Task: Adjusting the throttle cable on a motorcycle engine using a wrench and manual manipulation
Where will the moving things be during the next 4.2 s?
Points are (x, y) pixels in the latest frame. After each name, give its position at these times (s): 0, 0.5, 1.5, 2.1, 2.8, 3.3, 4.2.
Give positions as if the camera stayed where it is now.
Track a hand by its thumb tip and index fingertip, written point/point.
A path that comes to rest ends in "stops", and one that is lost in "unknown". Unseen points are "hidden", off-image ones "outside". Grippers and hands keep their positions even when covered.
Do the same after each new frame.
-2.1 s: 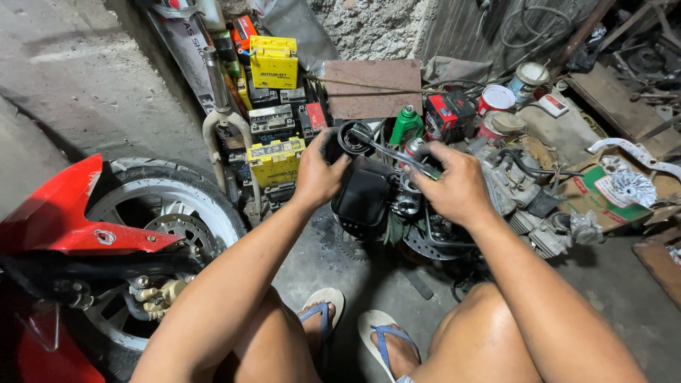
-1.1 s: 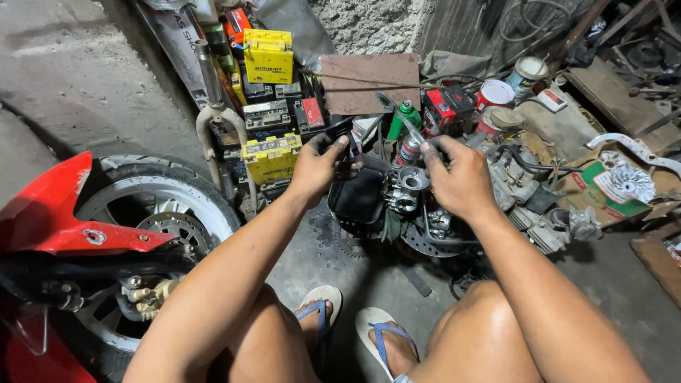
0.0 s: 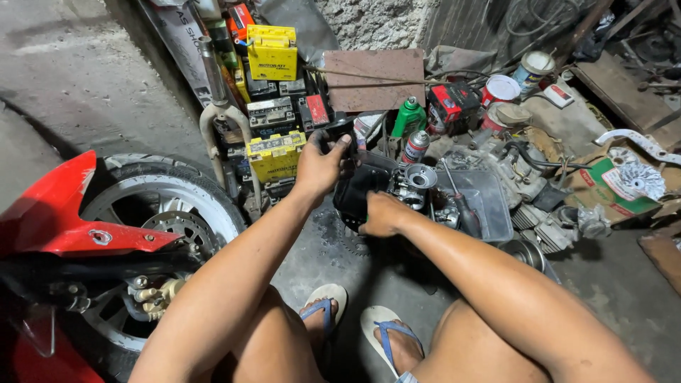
black round carburetor diaphragm slide: (339, 133) (342, 135) (438, 133) (436, 149) (434, 156) (429, 161) (431, 171)
green toothbrush: (377, 202) (370, 219) (379, 219) stops
left hand: (350, 136)/(340, 139) (354, 137)/(342, 140) (414, 171)/(400, 142) (415, 195)/(406, 156) (412, 194)/(397, 151) (414, 195)/(403, 162) (409, 194)/(403, 167)
right hand: (362, 230)/(372, 203) (369, 237)/(373, 202) (428, 151)/(436, 116) (433, 170)/(437, 143) (428, 173)/(433, 148) (423, 179)/(427, 154) (430, 189)/(434, 164)

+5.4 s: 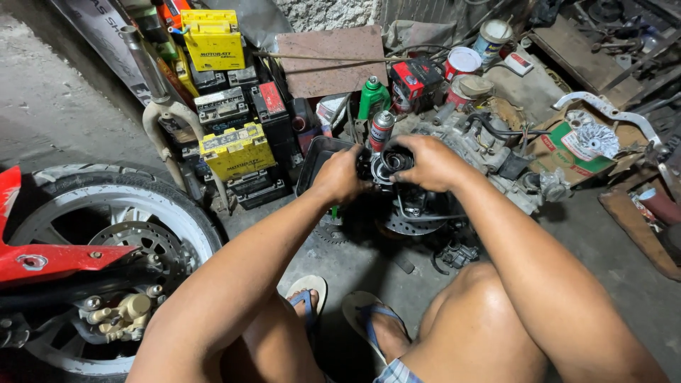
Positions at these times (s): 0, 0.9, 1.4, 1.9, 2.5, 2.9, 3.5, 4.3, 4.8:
screwdriver with black and red handle: hidden (429, 183) (429, 183) (429, 183) (417, 167) (445, 182) (457, 156) stops
left hand: (372, 183)/(362, 152) (379, 185)/(378, 151) (382, 182)/(382, 171) (382, 182)/(379, 165) (380, 176)/(375, 157) (378, 174)/(374, 158) (376, 173)/(371, 157) (371, 167)/(368, 152) (371, 166)/(368, 151)
right hand: (396, 180)/(391, 150) (434, 126)/(434, 120) (464, 125)/(464, 127) (463, 129)/(464, 131) (426, 183)/(425, 177) (439, 182)/(448, 175) (442, 198)/(443, 187) (437, 210)/(423, 183) (445, 176)/(446, 157)

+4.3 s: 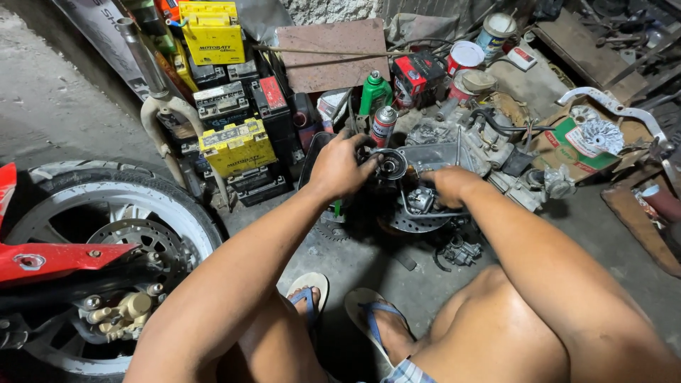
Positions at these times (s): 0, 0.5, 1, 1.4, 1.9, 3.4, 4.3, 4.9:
metal coil spring: (428, 167) (430, 156) (424, 142) (406, 158) (397, 160) (381, 142) (398, 155) (393, 163)
left hand: (373, 162)/(369, 146) (372, 161)/(369, 146) (377, 177)/(368, 144) (377, 182)/(368, 146) (379, 180)/(370, 146) (375, 155)/(370, 131) (384, 161)/(377, 141) (374, 148)/(370, 138)
right hand: (438, 206)/(424, 178) (446, 171)/(448, 153) (426, 154)/(424, 134) (416, 167)/(410, 146) (408, 167)/(399, 142) (406, 154)/(403, 146) (401, 168)/(398, 149) (401, 156)/(399, 149)

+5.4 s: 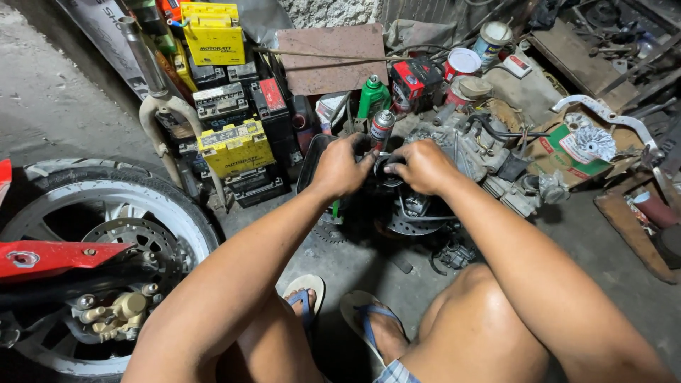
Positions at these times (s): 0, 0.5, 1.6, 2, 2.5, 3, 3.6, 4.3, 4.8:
metal coil spring: (387, 163) (385, 162) (394, 239) (389, 214) (384, 199) (392, 175) (387, 169) stops
left hand: (374, 155)/(371, 145) (373, 164)/(372, 151) (378, 197)/(385, 178) (371, 186)/(374, 169) (372, 175)/(367, 159) (375, 213)/(374, 158) (382, 197)/(374, 162) (379, 193)/(375, 157) (380, 190)/(374, 153)
right hand: (393, 170)/(393, 165) (399, 172)/(399, 146) (400, 186)/(396, 167) (385, 230)/(389, 174) (382, 208)/(385, 165) (390, 189)/(391, 158) (387, 173)/(386, 160) (411, 180)/(414, 166) (408, 193)/(410, 185)

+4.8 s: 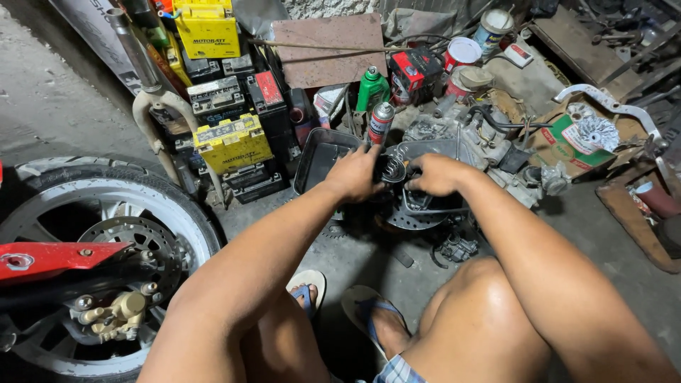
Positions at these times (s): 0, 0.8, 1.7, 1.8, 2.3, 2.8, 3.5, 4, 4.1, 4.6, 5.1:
green toothbrush: (332, 200) (332, 200) (332, 200) (332, 200) (332, 200) (332, 200) (332, 200) (332, 200) (332, 200) (333, 193) (331, 177)
black carburetor top cap: hidden hidden hidden hidden hidden hidden (384, 122) (284, 108) (285, 107) (291, 108) (298, 117)
left hand: (382, 185)/(376, 147) (380, 173)/(369, 131) (358, 150)/(347, 117) (354, 148)/(344, 117) (351, 146)/(338, 117) (351, 146)/(338, 118) (361, 108)/(354, 118) (298, 98)/(292, 94) (293, 96)/(291, 89) (295, 105)/(287, 88) (287, 102)/(291, 98)
right hand: (410, 187)/(412, 179) (446, 144)/(450, 139) (441, 190)/(445, 184) (441, 194)/(447, 188) (445, 195)/(446, 191) (442, 186)/(456, 176) (391, 132)/(401, 123) (348, 160)/(360, 151) (344, 176)/(352, 159) (339, 210)/(342, 187) (347, 197)/(347, 172)

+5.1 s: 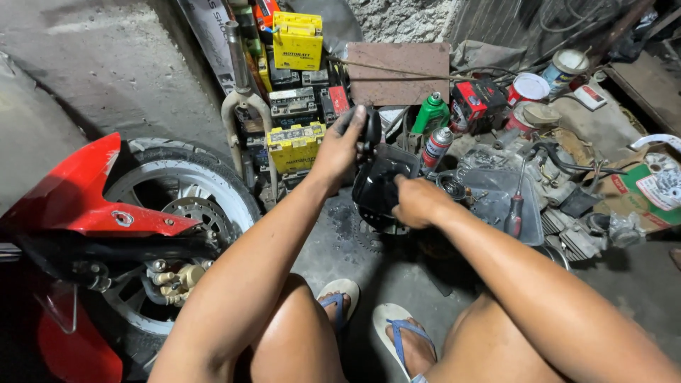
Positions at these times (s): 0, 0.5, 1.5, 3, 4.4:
green toothbrush: (393, 185) (459, 162) (439, 135) (429, 157) (448, 157)
black carburetor top cap: (367, 128) (371, 129) (378, 132) (367, 147) (388, 146)
left hand: (362, 113)/(362, 111) (358, 109)/(368, 119) (384, 124)/(383, 122) (392, 159)/(380, 131) (405, 162)/(393, 120)
right hand: (399, 209)/(401, 185) (462, 169)/(467, 162) (456, 155)/(453, 157) (449, 177)/(439, 167) (464, 178)/(457, 178)

